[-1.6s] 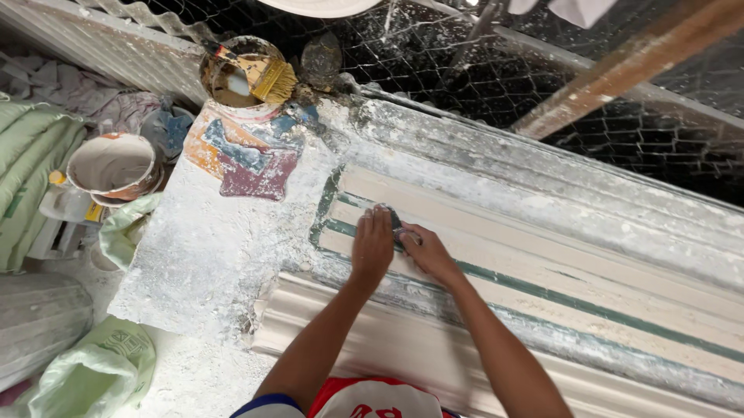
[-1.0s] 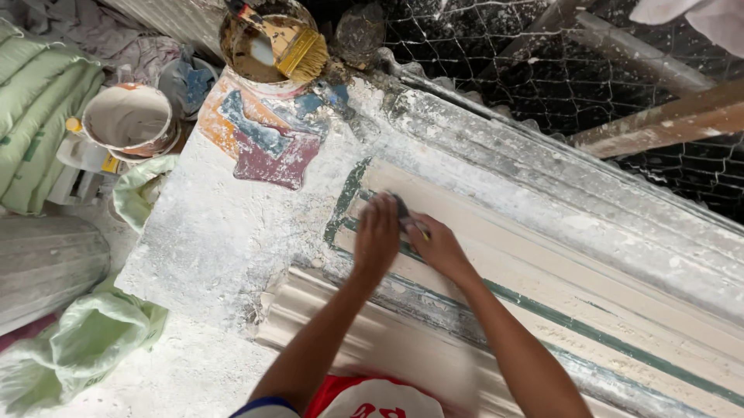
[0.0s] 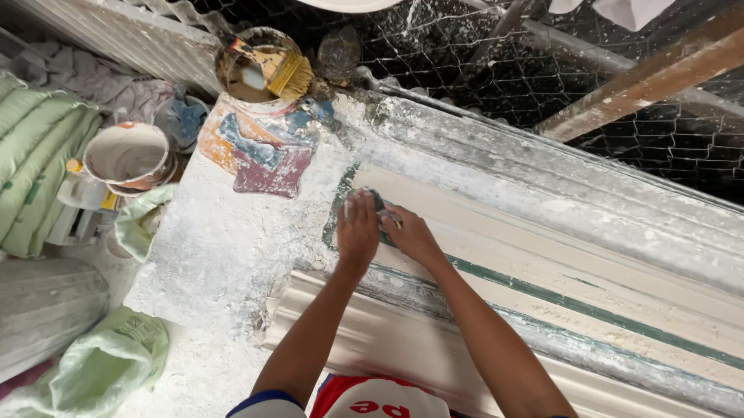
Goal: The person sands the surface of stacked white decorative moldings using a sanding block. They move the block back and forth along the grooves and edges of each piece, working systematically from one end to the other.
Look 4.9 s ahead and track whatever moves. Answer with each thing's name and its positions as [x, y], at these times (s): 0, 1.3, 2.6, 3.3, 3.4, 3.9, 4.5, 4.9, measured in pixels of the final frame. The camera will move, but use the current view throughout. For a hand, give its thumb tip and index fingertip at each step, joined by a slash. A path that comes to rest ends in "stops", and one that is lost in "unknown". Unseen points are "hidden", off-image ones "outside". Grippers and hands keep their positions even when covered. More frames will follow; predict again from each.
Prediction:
small dark blue sanding tool: [377, 203] [376, 220] [377, 203] [396, 212] [396, 212] [389, 211] [406, 219] [394, 210]
left hand: [377, 218]/[370, 195] [359, 233]/[384, 225] [348, 215]/[383, 212] [365, 218]/[395, 221] [369, 220]/[398, 222] [357, 217]/[389, 220] [376, 220]/[403, 228] [368, 213]/[393, 223]
right hand: [387, 219]/[389, 208] [434, 348]/[428, 343] [499, 291]/[494, 293] [509, 276]/[515, 279] [512, 277]/[514, 273] [526, 285]/[528, 276] [517, 288]/[540, 269] [521, 287]/[540, 269]

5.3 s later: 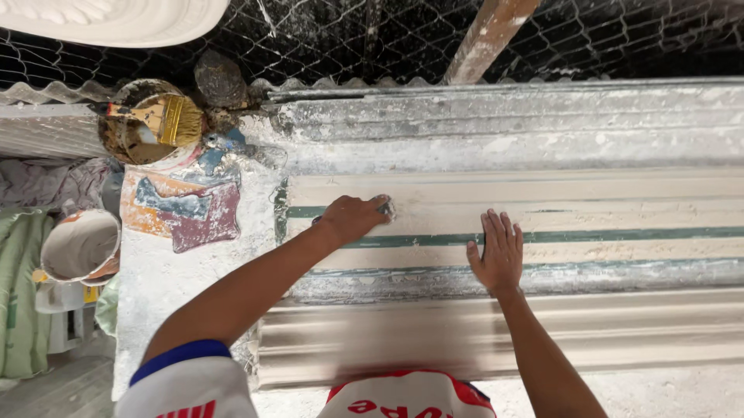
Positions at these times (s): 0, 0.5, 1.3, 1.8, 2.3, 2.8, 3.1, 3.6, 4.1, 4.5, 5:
small dark blue sanding tool: [382, 209] [382, 212] [384, 208] [417, 206] [398, 201] [363, 201] [438, 198] [434, 206] [472, 209] [487, 201] [508, 193]
left hand: [364, 221]/[385, 220] [363, 223]/[385, 224] [366, 225]/[387, 224] [406, 225]/[417, 224] [391, 214]/[405, 214] [346, 217]/[369, 215] [441, 214]/[448, 202] [416, 215]/[438, 217] [454, 220]/[469, 220] [476, 214]/[487, 215] [493, 211]/[514, 194]
right hand: [474, 239]/[487, 215] [475, 240]/[488, 216] [474, 238]/[487, 213] [475, 235]/[487, 211] [538, 215]/[537, 216] [539, 212]/[545, 204] [546, 214]/[542, 212] [541, 214]/[543, 217] [536, 214]/[543, 202] [539, 213]/[545, 201] [620, 213]/[627, 195]

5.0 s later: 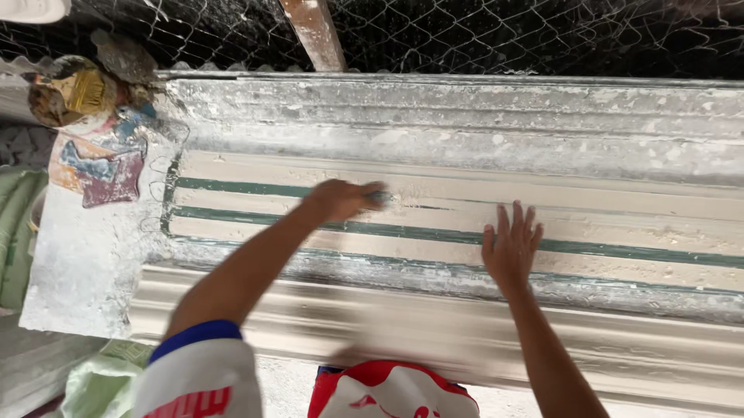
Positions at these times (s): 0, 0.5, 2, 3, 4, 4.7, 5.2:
small dark blue sanding tool: [377, 197] [385, 203] [414, 206] [469, 220] [506, 216] [500, 222] [517, 219]
left hand: [358, 214]/[384, 199] [383, 223]/[395, 206] [413, 214]/[419, 199] [452, 230]/[484, 220] [489, 229]/[509, 231] [489, 232]/[510, 236] [505, 230]/[521, 231]
right hand: [489, 226]/[502, 208] [494, 231]/[503, 209] [496, 235]/[505, 212] [674, 243]/[680, 221] [659, 244]/[660, 227] [650, 246]/[659, 222] [646, 246]/[656, 222]

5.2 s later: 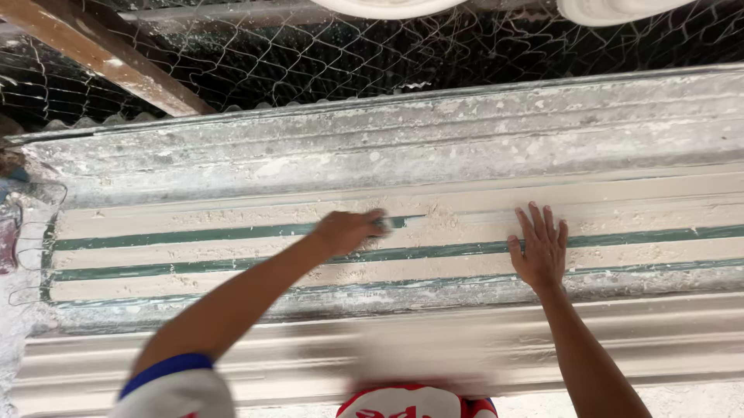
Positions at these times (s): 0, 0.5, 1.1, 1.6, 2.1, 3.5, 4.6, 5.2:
small dark blue sanding tool: [380, 224] [421, 225] [400, 227] [477, 218] [512, 213] [511, 226] [581, 212] [567, 216]
left hand: [367, 236]/[387, 235] [418, 238]/[430, 236] [401, 241]/[403, 228] [475, 234]/[467, 220] [497, 225]/[519, 217] [515, 238]/[519, 222] [579, 226]/[581, 214] [568, 233]/[570, 228]
right hand: [511, 236]/[520, 211] [515, 236]/[522, 211] [523, 234]/[530, 209] [555, 235]/[565, 211] [636, 226]/[641, 204] [658, 262]/[662, 240] [660, 268]/[669, 245] [662, 267]/[668, 244]

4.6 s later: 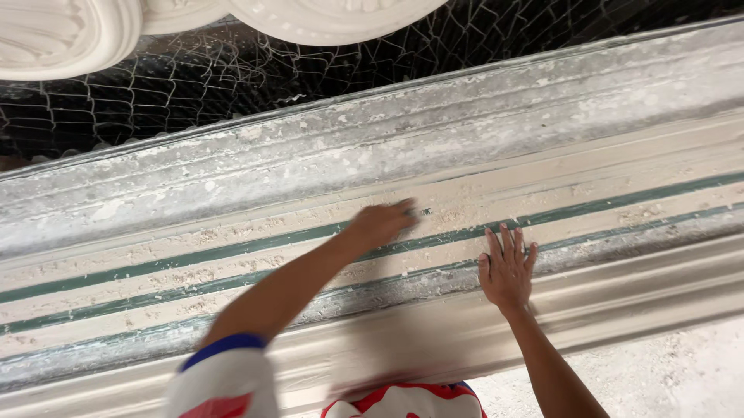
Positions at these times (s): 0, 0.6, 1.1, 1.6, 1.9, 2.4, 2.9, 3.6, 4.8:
small dark blue sanding tool: [410, 214] [397, 220] [385, 226] [382, 227] [455, 214] [482, 206] [503, 196] [502, 213] [517, 194]
left hand: [409, 227]/[413, 215] [397, 237]/[404, 230] [382, 238]/[385, 219] [381, 242]/[388, 225] [461, 226]/[467, 222] [471, 218]/[483, 218] [495, 211]/[503, 208] [502, 228]/[512, 213] [511, 207]/[522, 201]
right hand: [484, 256]/[491, 231] [486, 253]/[491, 230] [490, 252]/[494, 228] [569, 225]/[574, 203] [575, 200]/[576, 182] [575, 204]/[580, 184] [552, 216]/[570, 184] [551, 223]/[567, 192] [680, 188]/[686, 161]

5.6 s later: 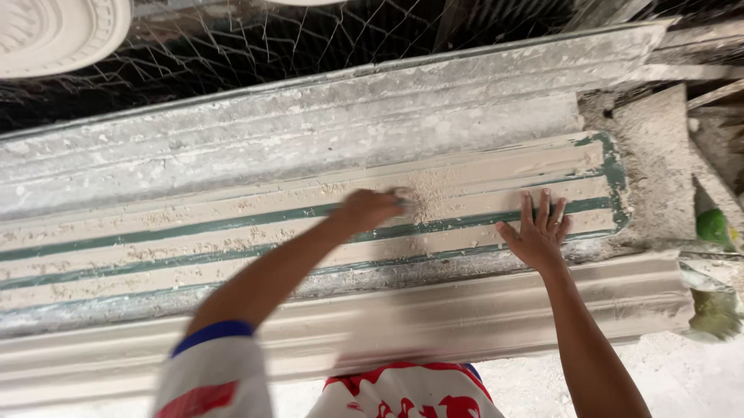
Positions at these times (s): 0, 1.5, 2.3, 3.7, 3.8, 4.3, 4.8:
small dark blue sanding tool: [400, 201] [468, 188] [438, 194] [595, 173] [633, 171] [586, 167] [643, 168]
left hand: [400, 220]/[397, 217] [453, 195]/[472, 198] [420, 206]/[453, 202] [596, 182]/[590, 169] [620, 184]/[633, 178] [575, 183]/[592, 178] [629, 178]/[629, 179]
right hand: [499, 228]/[525, 196] [560, 215]/[576, 190] [646, 171]/[655, 159] [650, 176]/[653, 166] [646, 179]/[647, 172] [655, 178]/[656, 172] [658, 181]/[659, 173]

